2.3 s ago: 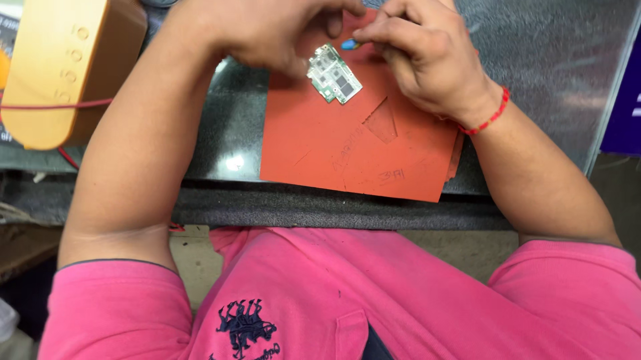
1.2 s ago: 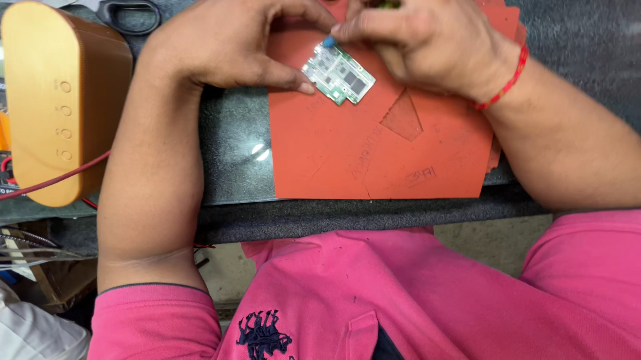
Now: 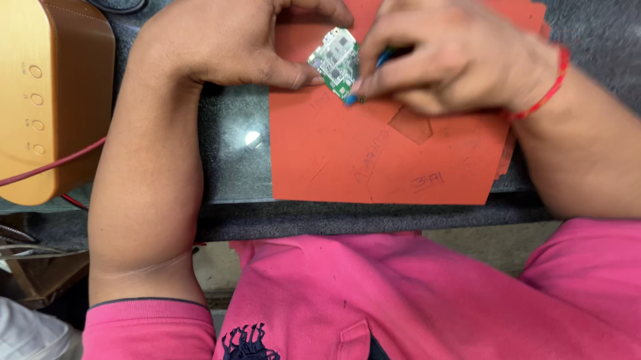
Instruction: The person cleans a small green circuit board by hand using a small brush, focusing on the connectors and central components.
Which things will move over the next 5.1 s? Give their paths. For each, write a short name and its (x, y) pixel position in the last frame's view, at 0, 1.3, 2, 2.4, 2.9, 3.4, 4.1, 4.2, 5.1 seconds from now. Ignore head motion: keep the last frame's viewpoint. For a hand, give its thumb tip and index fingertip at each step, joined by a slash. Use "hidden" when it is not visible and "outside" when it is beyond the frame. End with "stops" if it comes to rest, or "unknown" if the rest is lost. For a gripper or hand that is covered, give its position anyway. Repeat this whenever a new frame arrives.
small blue and green brush: (379, 66) (358, 56) (367, 35) (360, 55) (361, 24) (377, 25) (380, 41) (382, 39) (393, 52)
left hand: (307, 85)/(340, 19) (307, 90)/(342, 18) (311, 87)/(344, 19) (304, 87)/(345, 24) (296, 83)/(342, 17) (300, 80)/(346, 12) (303, 79)/(332, 31) (300, 67)/(315, 28) (301, 67)/(321, 26)
right hand: (396, 84)/(367, 85) (382, 62)/(356, 74) (406, 25)/(384, 29) (380, 72)/(351, 82) (377, 46)/(347, 59) (387, 47)/(359, 62) (391, 54)/(365, 66) (400, 61)/(379, 71) (414, 55)/(390, 70)

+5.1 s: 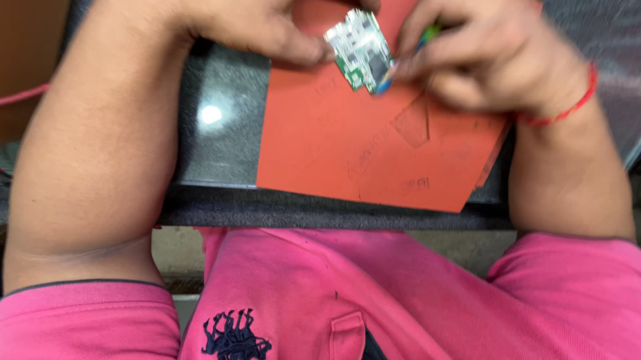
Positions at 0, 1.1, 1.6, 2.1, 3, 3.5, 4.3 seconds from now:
small green circuit board: (360, 52) (362, 46) (357, 57) (355, 55) (353, 51) (366, 29) (359, 20)
small blue and green brush: (411, 57) (406, 6) (390, 5) (394, 3) (400, 12) (380, 18) (368, 27)
left hand: (316, 54)/(338, 15) (314, 54)/(308, 24) (311, 69)/(368, 6) (327, 85)/(365, 9) (327, 78)/(325, 8) (335, 81)/outside (333, 66)/outside
right hand: (428, 64)/(406, 73) (415, 39)/(380, 54) (385, 29)/(370, 40) (398, 25)/(373, 31) (405, 20)/(395, 26) (390, 34)/(364, 35) (393, 28)/(368, 31)

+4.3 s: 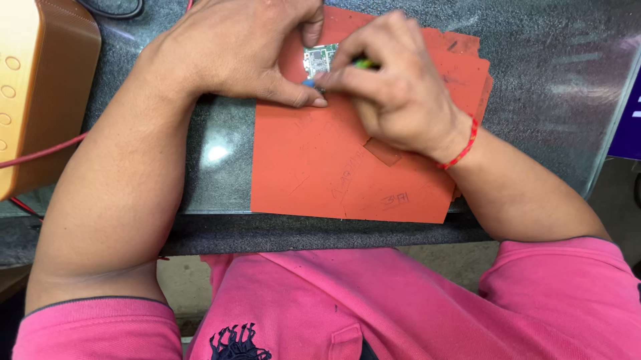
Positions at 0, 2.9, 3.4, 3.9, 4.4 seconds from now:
small blue and green brush: (340, 72) (365, 50) (350, 67) (354, 54) (342, 79)
left hand: (313, 105)/(304, 36) (308, 110)/(298, 44) (306, 112)/(292, 46) (307, 100)/(295, 37) (307, 102)/(300, 34)
right hand: (362, 72)/(340, 75) (373, 64)/(346, 70) (366, 77)/(347, 80) (367, 59)/(354, 66) (360, 74)/(341, 82)

